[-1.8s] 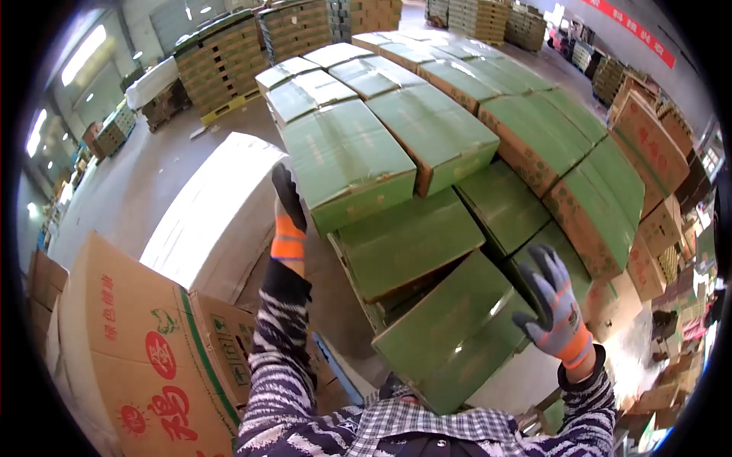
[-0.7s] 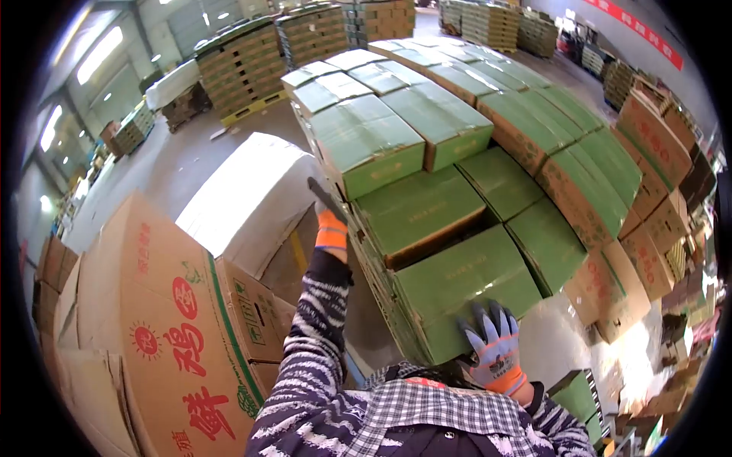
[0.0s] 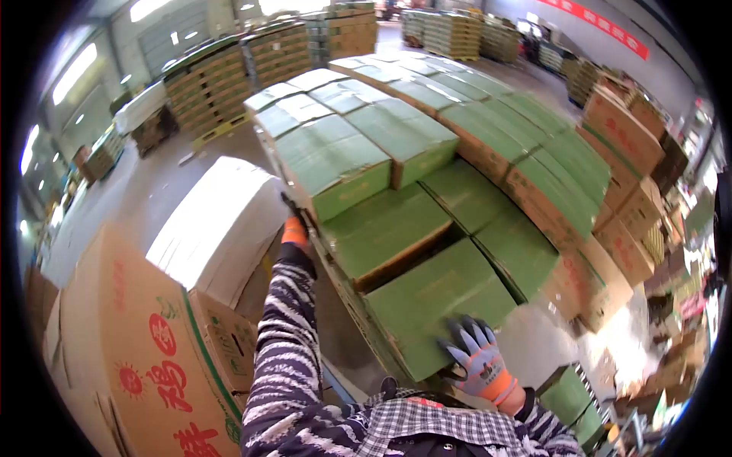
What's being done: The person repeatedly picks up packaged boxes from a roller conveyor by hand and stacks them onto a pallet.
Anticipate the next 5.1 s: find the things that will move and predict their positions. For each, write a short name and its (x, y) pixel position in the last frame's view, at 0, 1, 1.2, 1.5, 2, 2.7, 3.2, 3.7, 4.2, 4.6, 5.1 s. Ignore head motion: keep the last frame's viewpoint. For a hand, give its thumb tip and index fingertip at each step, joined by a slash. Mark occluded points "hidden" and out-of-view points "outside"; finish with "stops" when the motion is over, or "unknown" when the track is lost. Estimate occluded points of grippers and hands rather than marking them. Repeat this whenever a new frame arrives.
green carton: (440, 306) hidden hidden hidden (440, 285) stops
green carton: (565, 394) (560, 395) (542, 412) (526, 399) (537, 351) (384, 226) (396, 215) stops
green carton: (589, 426) (589, 426) (589, 426) (588, 420) (583, 358) (454, 185) (456, 178) stops
green carton: hidden hidden hidden hidden hidden hidden (617, 403) (582, 400) (539, 395) (546, 376) (533, 355)
green carton: hidden hidden hidden hidden hidden hidden hidden (597, 425) (597, 425) (577, 394) (570, 328)
left hand: (269, 205)/(282, 200) (535, 361)/(538, 347) (521, 401)/(523, 394) (510, 395)/(507, 393) (512, 362)/(495, 338) (342, 240)/(352, 231) (307, 300)/(304, 286) (466, 357)/(467, 354) (516, 399)/(513, 384) (525, 379)/(513, 362) (480, 371)/(461, 349)
right hand: (452, 377)/(450, 343) (535, 410)/(546, 395) (548, 426)/(558, 422) (568, 428)/(565, 424) (582, 388)/(581, 378) (482, 170)/(481, 157) (526, 257)/(534, 237) (555, 391)/(578, 386) (530, 398)/(546, 384) (564, 391)/(560, 385) (590, 331)/(584, 325)

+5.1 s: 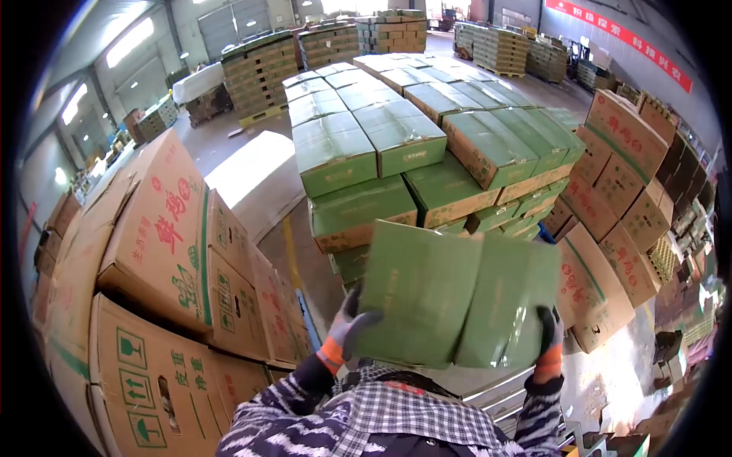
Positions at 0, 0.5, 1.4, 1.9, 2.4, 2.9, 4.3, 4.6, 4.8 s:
green carton: (417, 294) (349, 210) (359, 201) (350, 184) (413, 222) stops
green carton: (509, 302) (439, 189) (438, 171) (422, 158) (435, 164) (435, 164) hidden hidden hidden
green carton: hidden hidden hidden hidden (558, 384) (523, 382) (286, 79) (278, 92) (277, 86)
green carton: hidden hidden hidden hidden (577, 414) (577, 414) (371, 46) (368, 67) (371, 63)
left hand: (375, 313)/(367, 287) (332, 265)/(312, 230) (356, 274)/(321, 227) (340, 233)/(319, 200) (351, 272)/(342, 250) (466, 362)/(468, 357) (270, 90)/(281, 85) (270, 107)/(278, 103) (268, 104)/(268, 99)
right hand: (541, 315)/(535, 307) (482, 174)/(473, 171) (483, 192)/(495, 167) (463, 169)/(471, 150) (484, 273)/(506, 253) (481, 393)/(506, 385) (370, 50)/(387, 56) (359, 70)/(370, 74) (360, 63)/(361, 71)

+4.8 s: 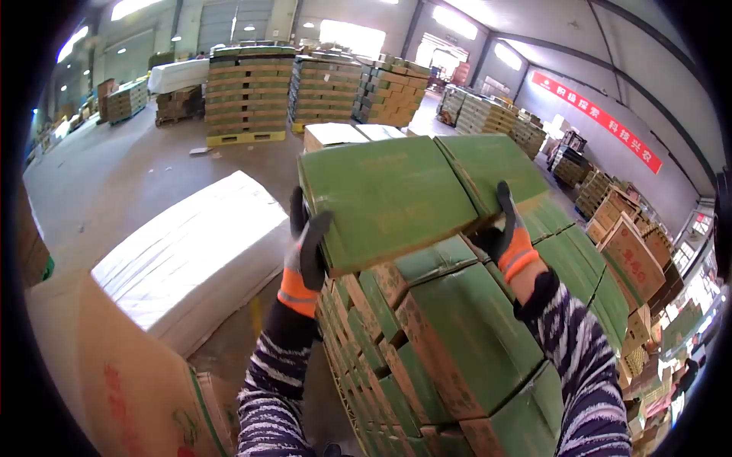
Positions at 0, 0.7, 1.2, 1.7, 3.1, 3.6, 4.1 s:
green carton: (387, 200) (360, 129) (421, 145) stops
green carton: (492, 174) (433, 129) stops
green carton: hidden hidden hidden outside (654, 409) (489, 288) (421, 176)
green carton: hidden hidden hidden outside (670, 370) (552, 234) (511, 168)
left hand: (321, 214)/(308, 185) (329, 139)/(312, 123) (406, 267)/(396, 237) outside (613, 455)/(620, 412) (401, 310)/(413, 288) (379, 159)/(386, 164)
right hand: (508, 187)/(489, 190) (403, 186)/(415, 169) (491, 303)/(483, 290) outside (652, 391)/(648, 374) (545, 246)/(537, 247) (492, 237)/(499, 212)

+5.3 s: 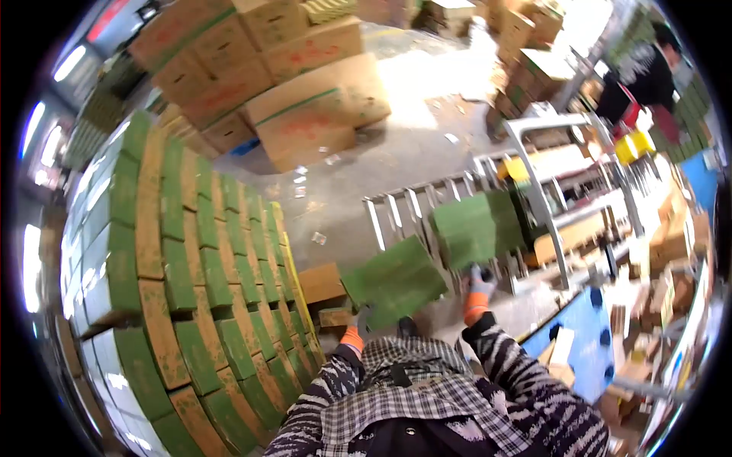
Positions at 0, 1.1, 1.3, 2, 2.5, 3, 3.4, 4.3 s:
green carton: (392, 282) hidden hidden (97, 412) stops
green carton: (477, 228) (56, 300) hidden (69, 348) stops
green carton: hidden hidden hidden hidden (382, 380) (475, 240) (481, 238) (414, 290)
right hand: (474, 264)/(476, 267) (86, 397)/(71, 357) unknown

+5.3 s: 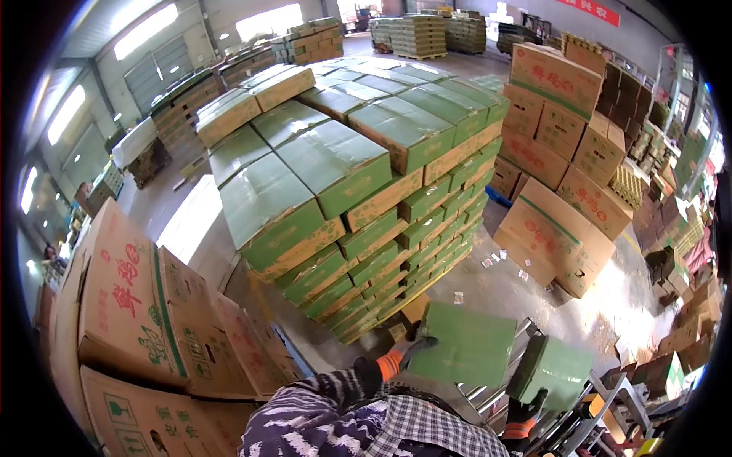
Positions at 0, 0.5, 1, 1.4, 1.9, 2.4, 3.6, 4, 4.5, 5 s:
green carton: (462, 344) (322, 202) (207, 114) (237, 129) (242, 133) stops
green carton: (551, 372) (527, 166) (302, 61) (302, 92) stops
green carton: hidden hidden hidden hidden (529, 385) (556, 397) (466, 337) (392, 246) (217, 132) (246, 152)
green carton: hidden hidden hidden hidden hidden hidden (538, 374) (535, 255) (325, 76) (325, 103)
left hand: (429, 352)/(434, 338) (258, 247)/(254, 212) (159, 140)/(176, 129) (192, 140)/(211, 135) (215, 244)/(228, 244) (410, 317)/(408, 321) (424, 342)/(430, 335) (339, 277)/(334, 239) (179, 160)/(195, 147) (208, 216)/(215, 212)
right hand: (544, 395)/(538, 382) (497, 230)/(501, 210) (280, 66)/(288, 75) (275, 111)/(287, 108) (461, 217)/(468, 203) (522, 384)/(549, 385) (526, 391)/(526, 385) (516, 288)/(504, 270) (312, 87)/(314, 95) (377, 155)/(379, 142)

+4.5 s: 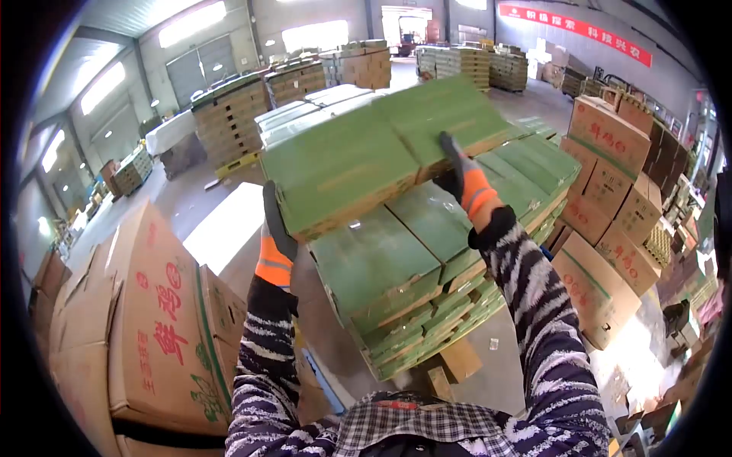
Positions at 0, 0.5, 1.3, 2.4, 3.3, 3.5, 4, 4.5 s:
green carton: (340, 171) (348, 194) (348, 194) (348, 194) hidden hidden hidden hidden
green carton: (444, 122) (435, 151) (435, 151) (435, 151) hidden hidden hidden hidden
green carton: hidden hidden (577, 445) (529, 413) (385, 234) (393, 243) (438, 251) (438, 251)
green carton: hidden hidden hidden (585, 441) (506, 194) (488, 190) (488, 190) hidden
left hand: (270, 193)/(289, 177) (280, 254)/(285, 247) (494, 394)/(495, 392) (512, 407)/(514, 398) (304, 237)/(334, 226) (304, 232)/(331, 225) (413, 330)/(411, 288) (606, 309)/(616, 296)
right hand: (448, 140)/(440, 146) (518, 238)/(514, 220) (559, 444)/(580, 445) (573, 450)/(572, 441) (515, 243)/(507, 231) (503, 276)/(496, 260) (513, 410)/(517, 407) (553, 402)/(551, 403)

